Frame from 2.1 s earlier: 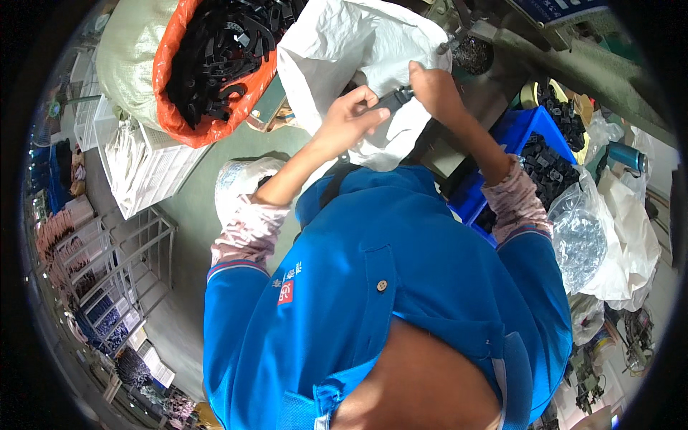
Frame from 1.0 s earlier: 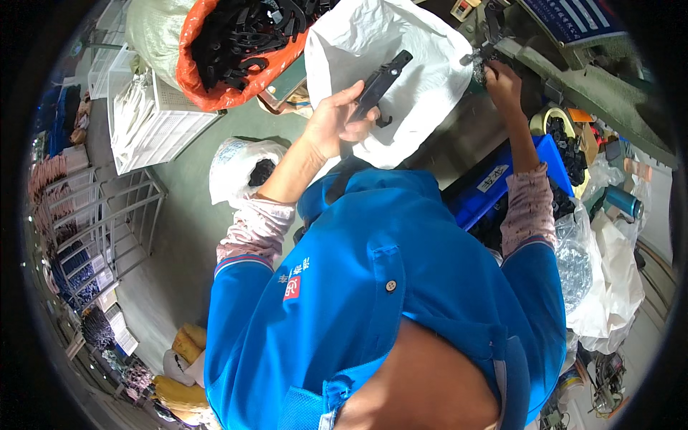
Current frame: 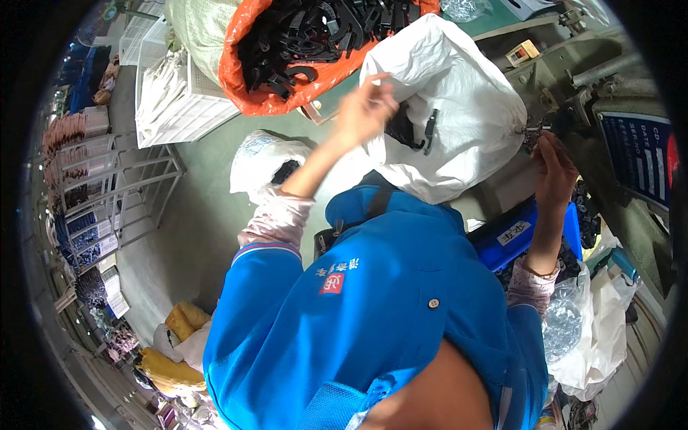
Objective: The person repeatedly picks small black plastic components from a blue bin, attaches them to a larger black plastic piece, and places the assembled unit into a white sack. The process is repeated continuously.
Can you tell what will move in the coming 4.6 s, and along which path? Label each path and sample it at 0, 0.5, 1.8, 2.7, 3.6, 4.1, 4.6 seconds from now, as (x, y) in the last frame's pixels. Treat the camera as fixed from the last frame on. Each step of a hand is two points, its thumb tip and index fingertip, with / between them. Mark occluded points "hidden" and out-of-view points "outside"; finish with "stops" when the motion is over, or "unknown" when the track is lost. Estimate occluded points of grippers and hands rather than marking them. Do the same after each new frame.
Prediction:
black plastic hooked handle: hidden (296, 77) (494, 211) (501, 223) (495, 216) (467, 186) (487, 183)
small metal spring: hidden hidden hidden hidden (513, 240) (491, 196) (500, 204)
left hand: (387, 98)/(378, 74) (287, 81)/(292, 72) (495, 232)/(495, 224) (504, 244)/(510, 237) (499, 242)/(506, 227) (487, 204)/(488, 193) (499, 202)/(499, 199)
right hand: (545, 141)/(542, 132) (544, 135)/(540, 128) (501, 256)/(503, 250) (516, 267)/(521, 257) (516, 249)/(519, 241) (486, 225)/(494, 205) (512, 226)/(515, 211)

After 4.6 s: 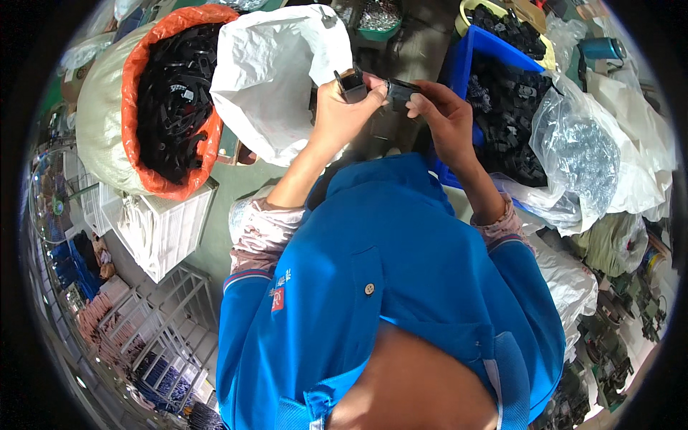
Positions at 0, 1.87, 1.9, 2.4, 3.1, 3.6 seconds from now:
black plastic hooked handle: (353, 87) (387, 93) (388, 92) (363, 112) (340, 62) (324, 57)
small black rectangular plastic sleeve: (402, 95) (405, 82) (407, 81) (381, 102) (359, 47) hidden
black plastic end bracket: hidden hidden hidden hidden (396, 39) (368, 39)
left hand: (381, 90)/(380, 88) (403, 102)/(382, 89) (402, 101)/(383, 92) (376, 115)/(356, 123) (350, 74)/(326, 79) (323, 69)/(316, 62)
right hand: (416, 97)/(410, 83) (423, 90)/(415, 82) (422, 89)/(414, 82) (503, 8)/(512, 5) (413, 43)/(405, 27) (361, 47)/(359, 33)

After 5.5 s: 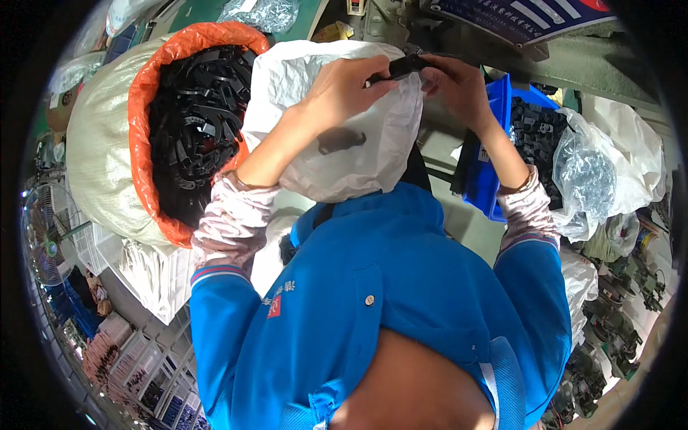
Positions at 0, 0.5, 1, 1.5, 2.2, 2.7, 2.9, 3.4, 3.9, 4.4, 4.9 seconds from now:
black plastic hooked handle: (391, 71) (392, 68) (395, 70) (395, 69) (326, 123) hidden hidden hidden hidden hidden hidden
black plastic hooked handle: hidden hidden hidden hidden hidden (215, 188) (211, 209) (380, 148) (468, 170) (454, 138) (503, 138)
left hand: (391, 85)/(383, 75) (387, 80)/(386, 67) (389, 86)/(390, 70) (388, 84)/(384, 69) (255, 149)/(247, 131) (214, 194)/(210, 179) (187, 202)/(197, 190) (388, 169)/(390, 145) (490, 170)/(485, 165) (477, 151)/(475, 144) (517, 159)/(516, 150)
right hand: (425, 71)/(419, 58) (426, 65)/(419, 59) (428, 71)/(421, 60) (431, 60)/(427, 42) (444, 49)/(441, 45) (426, 57)/(416, 52) (407, 55)/(400, 54) (507, 167)/(506, 157) (499, 200)/(505, 188) (490, 152)/(493, 142) (526, 176)/(526, 164)

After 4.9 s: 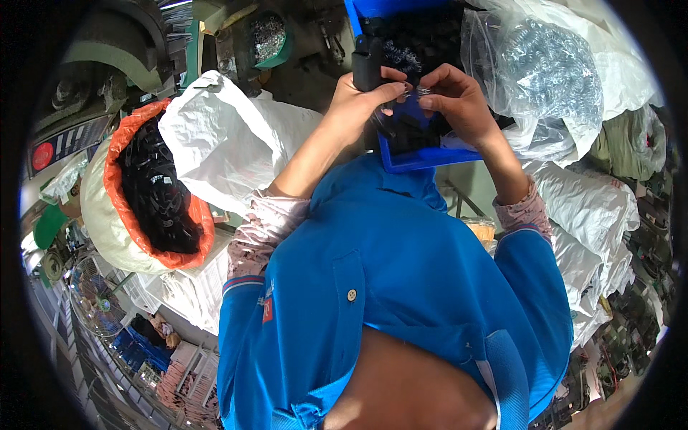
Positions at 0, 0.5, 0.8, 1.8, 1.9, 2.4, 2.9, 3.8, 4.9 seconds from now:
black plastic hooked handle: (368, 73) (341, 72) (304, 99) (262, 112) (266, 108) (292, 126) (313, 125) (319, 120) (297, 116)
small black rectangular plastic sleeve: hidden hidden hidden (304, 91) (306, 89) (316, 55) (318, 72) (323, 83) (303, 93)
small metal spring: (423, 92) (394, 73) (337, 79) (287, 98) (292, 97) (309, 67) (314, 90) hidden hidden
left hand: (399, 87)/(399, 76) (382, 86)/(380, 69) (341, 104)/(333, 82) (286, 104)/(284, 100) (292, 103)/(289, 99) (283, 112)/(293, 98) (307, 116)/(315, 95) (313, 106)/(322, 92) (303, 111)/(298, 123)
right hand: (421, 101)/(421, 86) (401, 83)/(396, 68) (350, 84)/(340, 71) (317, 86)/(308, 80) (321, 83)/(311, 75) (331, 36)/(319, 35) (324, 57)/(318, 53) (325, 70)/(325, 67) outside

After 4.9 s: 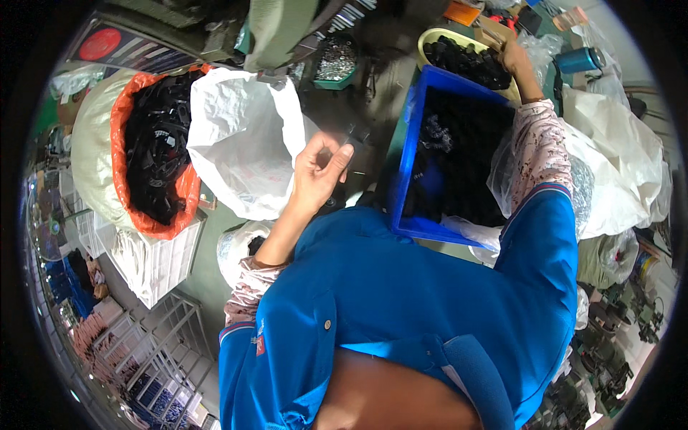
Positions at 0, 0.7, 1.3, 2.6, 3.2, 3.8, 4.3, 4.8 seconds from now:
black plastic hooked handle: (342, 150) (290, 125) (272, 105) (276, 86) (259, 100) hidden hidden hidden
black plastic hooked handle: hidden hidden hidden hidden hidden (188, 201) (143, 180) (293, 159)
small black rectangular plastic sleeve: (356, 132) (302, 111) hidden hidden hidden hidden hidden hidden
black plastic end bracket: hidden (325, 106) (305, 90) (304, 80) (277, 94) hidden hidden hidden
left hand: (350, 149)/(339, 157) (301, 134)/(285, 141) (269, 117)/(267, 103) (268, 99)/(268, 90) (263, 117)/(256, 98) (188, 207)/(186, 196) (118, 190)/(123, 174) (300, 138)/(305, 127)
right hand: (497, 46)/(503, 42) (335, 110)/(327, 95) (302, 99)/(298, 84) (365, 74)/(362, 66) (386, 63)/(383, 53) (336, 65)/(334, 61) (281, 76)/(282, 75) (433, 171)/(440, 166)

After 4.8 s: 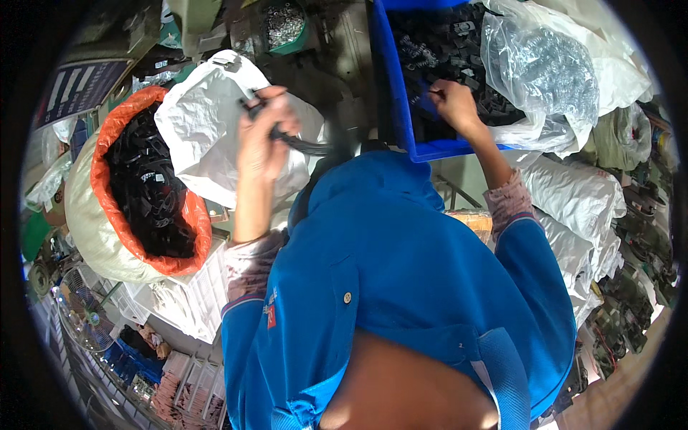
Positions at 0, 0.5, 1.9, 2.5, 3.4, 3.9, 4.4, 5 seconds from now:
black plastic hooked handle: (277, 129) (377, 78) (345, 75) (280, 95) (256, 125) (285, 136) (318, 141) (327, 142)
small black rectangular plastic sleeve: hidden hidden (466, 12) (350, 69) (297, 93) (309, 79) (315, 90) (331, 93)
small metal spring: hidden (424, 89) (385, 77) (317, 76) (283, 106) (301, 88) (317, 109) (327, 111)
left hand: (276, 106)/(277, 94) (404, 86)/(399, 78) (375, 80)/(376, 71) (312, 85)/(307, 72) (283, 111)/(277, 107) (275, 117)/(281, 102) (313, 128)/(321, 109) (327, 127)/(329, 110)
right hand: (426, 93)/(432, 86) (426, 97)/(422, 78) (463, 26)/(459, 19) (370, 62)/(351, 51) (312, 90)/(298, 79) (323, 66)/(315, 64) (322, 72)/(311, 72) (338, 77)/(331, 77)

